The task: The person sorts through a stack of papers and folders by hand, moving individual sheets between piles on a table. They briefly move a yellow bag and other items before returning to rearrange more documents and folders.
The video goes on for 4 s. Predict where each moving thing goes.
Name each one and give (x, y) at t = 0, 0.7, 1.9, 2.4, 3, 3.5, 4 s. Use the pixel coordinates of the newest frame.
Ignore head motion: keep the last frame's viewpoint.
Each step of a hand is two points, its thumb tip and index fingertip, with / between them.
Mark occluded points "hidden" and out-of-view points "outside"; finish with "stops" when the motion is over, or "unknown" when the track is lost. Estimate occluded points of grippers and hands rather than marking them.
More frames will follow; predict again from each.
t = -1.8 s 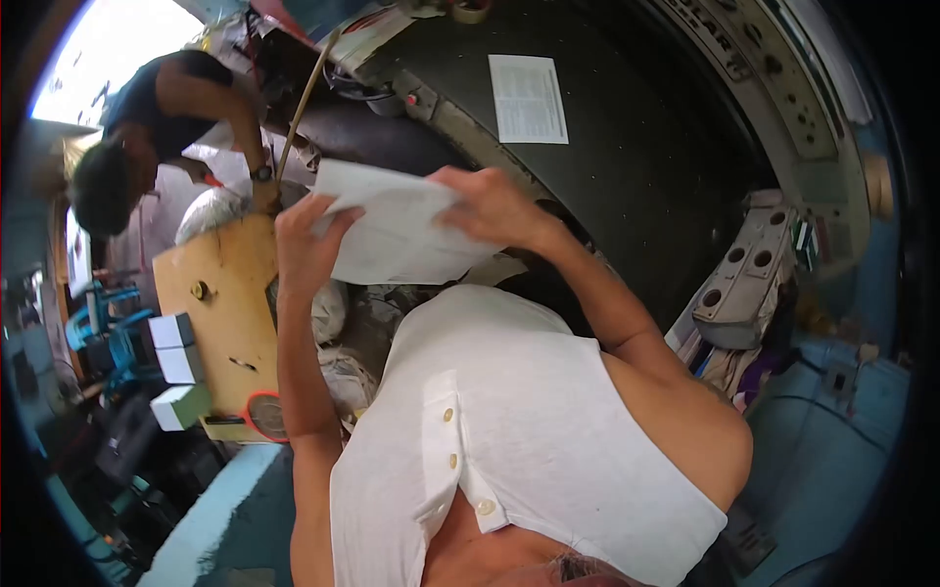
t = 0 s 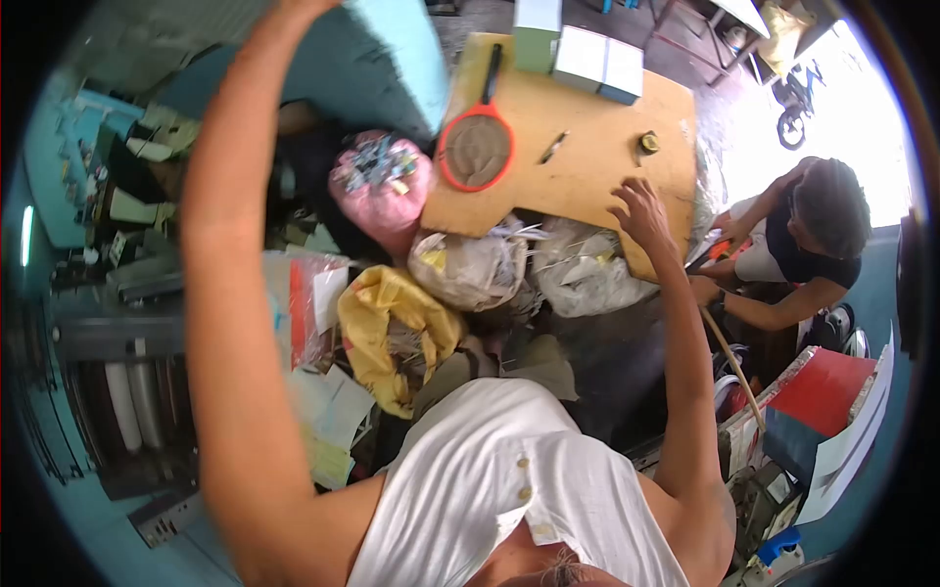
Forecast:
small pad sheet with blue underside: (624, 66) (624, 66) (629, 36) (630, 32) (620, 62) (620, 62) hidden

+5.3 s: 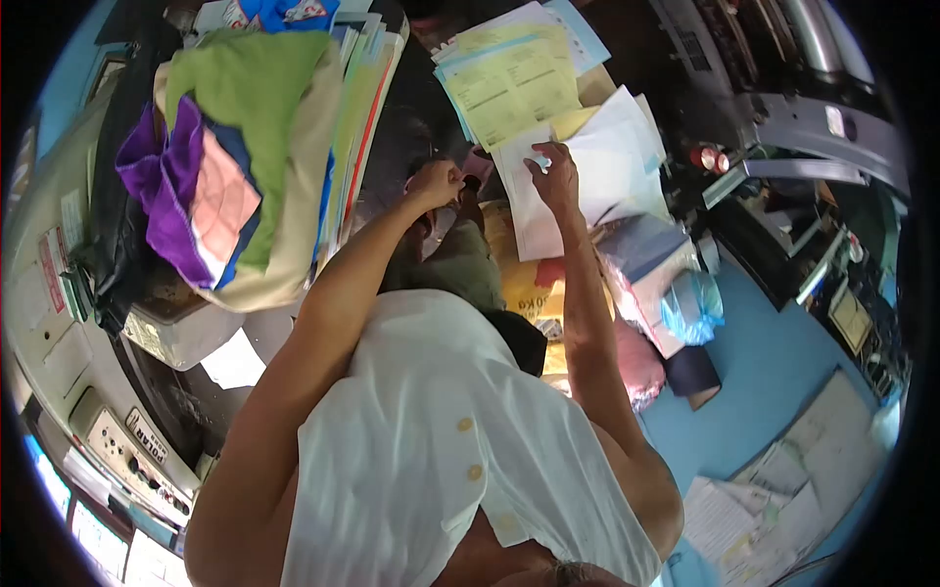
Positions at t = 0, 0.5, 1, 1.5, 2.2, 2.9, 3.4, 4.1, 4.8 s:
yellow printed form with bundled papers: (514, 87) (514, 87) (514, 96) (527, 117) (551, 138) (547, 138) (546, 140) (549, 143) (534, 114)
left hand: (463, 183)/(456, 172) (464, 145)/(456, 129) (463, 117)/(436, 106) (463, 103)/(447, 81) (484, 69)/(480, 56) stops
right hand: (529, 162)/(537, 147) (567, 115)/(576, 98) (570, 106)/(572, 96) (582, 127)/(585, 119) (600, 168)/(603, 164) (594, 168)/(599, 164) (593, 169)/(597, 167) (595, 171)/(601, 167) (587, 121)/(596, 110)

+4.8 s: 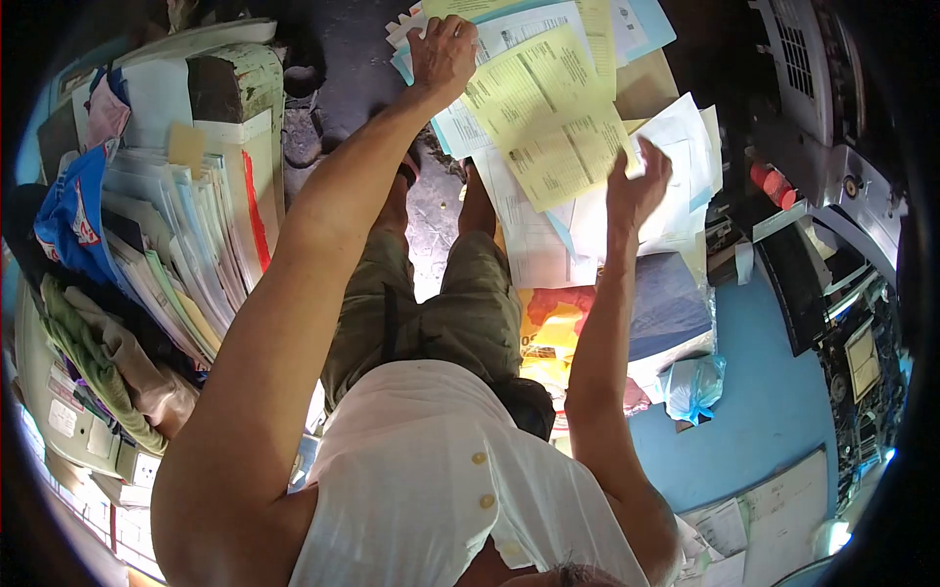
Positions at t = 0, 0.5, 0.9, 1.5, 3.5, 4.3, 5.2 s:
yellow printed form with bundled papers: (548, 116) (557, 131) (557, 131) (557, 131) (557, 131) (542, 109) (523, 52)
white printed form: (514, 35) (507, 33) (349, 440) outside (228, 452) hidden hidden
left hand: (473, 49)/(473, 30) (472, 33)/(473, 27) (431, 189)/(445, 177) (246, 547)/(245, 550) (307, 428)/(303, 432) (427, 100)/(409, 99) (430, 67)/(415, 71)
right hand: (623, 154)/(640, 140) (591, 128)/(604, 111) (576, 174)/(595, 142) (348, 504)/(299, 460) (460, 416)/(469, 398) (603, 120)/(612, 100) (583, 62)/(625, 46)

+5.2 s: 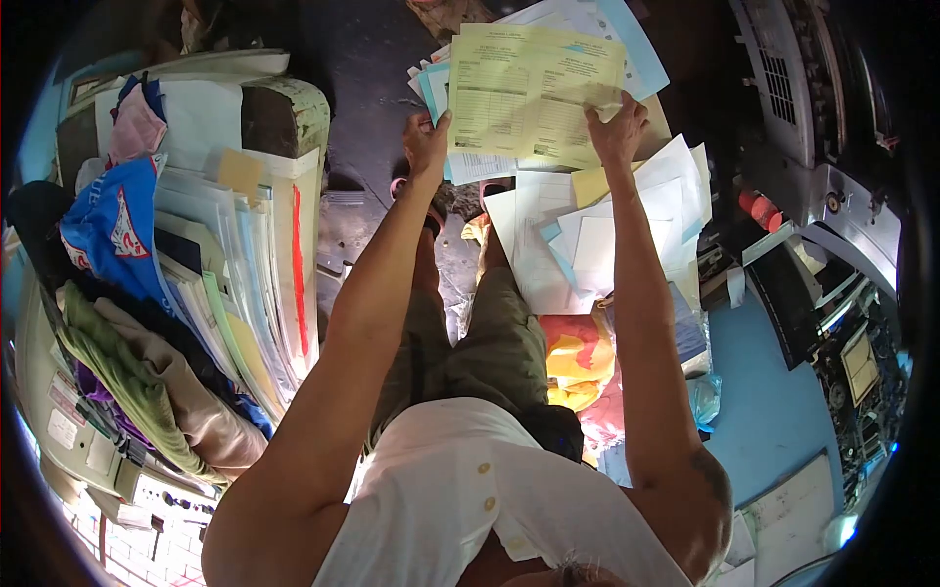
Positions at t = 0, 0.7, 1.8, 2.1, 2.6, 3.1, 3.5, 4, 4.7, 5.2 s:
yellow printed form with bundled papers: (532, 100) (555, 97) (517, 105) (532, 108) (518, 110) (559, 104) (577, 130) (591, 102) (503, 136) (405, 187)
left hand: (449, 113)/(433, 116) (456, 134)/(440, 126) (453, 143)/(438, 141) (453, 138)/(434, 134) (443, 129)/(436, 126) (448, 123)/(443, 107) (475, 104)/(477, 79) (481, 76)/(472, 63) (439, 145)/(434, 133) (362, 228)/(349, 219)
right hand: (586, 110)/(623, 94) (580, 111)/(613, 93) (575, 149)/(586, 121) (579, 138)/(595, 118) (555, 129)/(577, 101) (614, 145)/(628, 124) (619, 134)/(623, 119) (621, 117)/(626, 108) (615, 176)/(636, 162) (580, 227)/(644, 227)

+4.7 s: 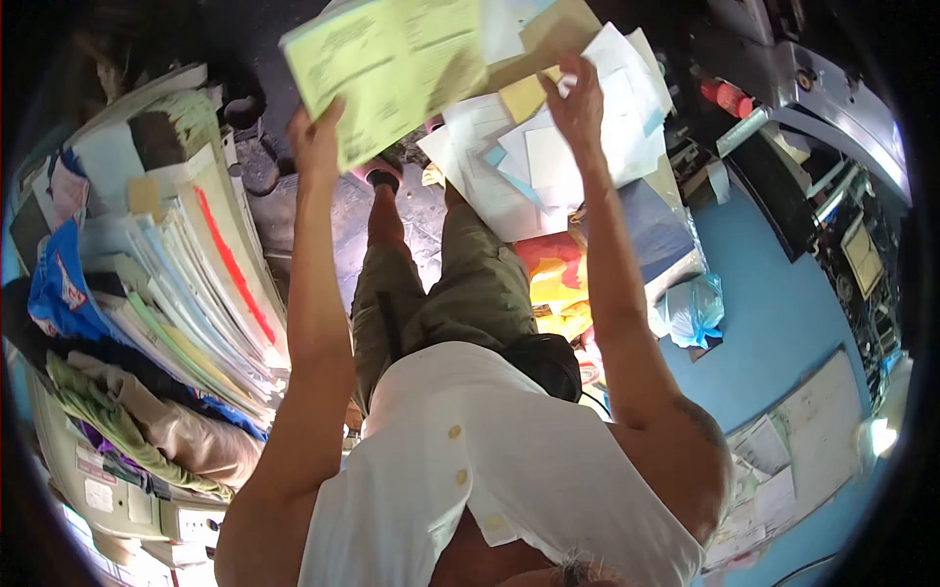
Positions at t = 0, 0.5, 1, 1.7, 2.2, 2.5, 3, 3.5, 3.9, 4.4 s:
yellow printed form with bundled papers: (389, 66) (326, 150) (340, 206) (339, 214) (338, 215) (335, 214) (346, 175) (420, 29) (427, 22) (450, 14)
bunch of blank white sheets: (502, 23) (502, 23) (502, 23) (468, 4) outside (450, 21) (477, 30) outside outside outside
left hand: (339, 98)/(335, 89) (294, 203)/(283, 199) (318, 258)/(306, 246) (323, 261)/(309, 251) (322, 262)/(308, 253) (314, 270)/(302, 258) (315, 247)/(305, 224) (389, 73)/(378, 68) (370, 64)/(341, 70) (386, 51)/(337, 45)
right hand: (542, 78)/(563, 58) (521, 141)/(593, 127) (440, 37)/outside outside outside outside outside outside outside outside

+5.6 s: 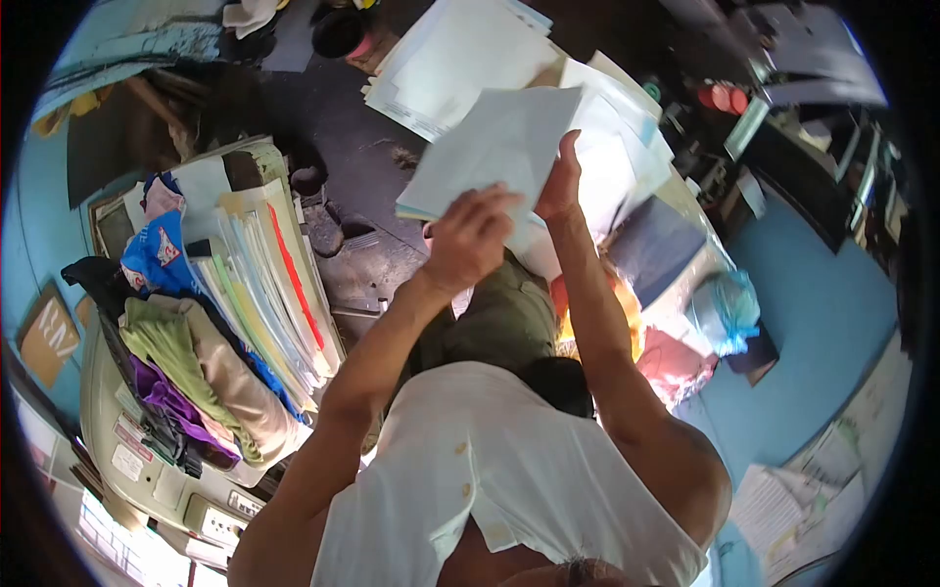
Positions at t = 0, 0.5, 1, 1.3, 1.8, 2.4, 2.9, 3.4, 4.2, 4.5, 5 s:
yellow printed form with bundled papers: (496, 154) (514, 387) (496, 412) (545, 406) (604, 397) (571, 327) (557, 327) hidden hidden hidden hidden
yellow plastic sack: (608, 314) (608, 314) (608, 314) (608, 314) (565, 318) (571, 323) (569, 324) (576, 361) (587, 328) stops
left hand: (494, 222)/(500, 218) (486, 421)/(475, 410) (481, 412)/(485, 385) (513, 403)/(519, 385) (522, 386)/(528, 368) (523, 391)/(529, 390) (514, 393)/(517, 388) (524, 333)/(520, 311) (438, 127)/(466, 82) (435, 123)/(470, 86) (430, 132)/(466, 94)
right hand: (561, 128)/(514, 122) (532, 376)/(533, 336) (527, 420)/(537, 396) (561, 427)/(569, 413) (587, 408)/(587, 404) (583, 334)/(582, 326) (559, 341)/(561, 339) (598, 380)/(610, 377) (544, 260)/(555, 254) (544, 252)/(556, 244) (489, 155)/(500, 152)

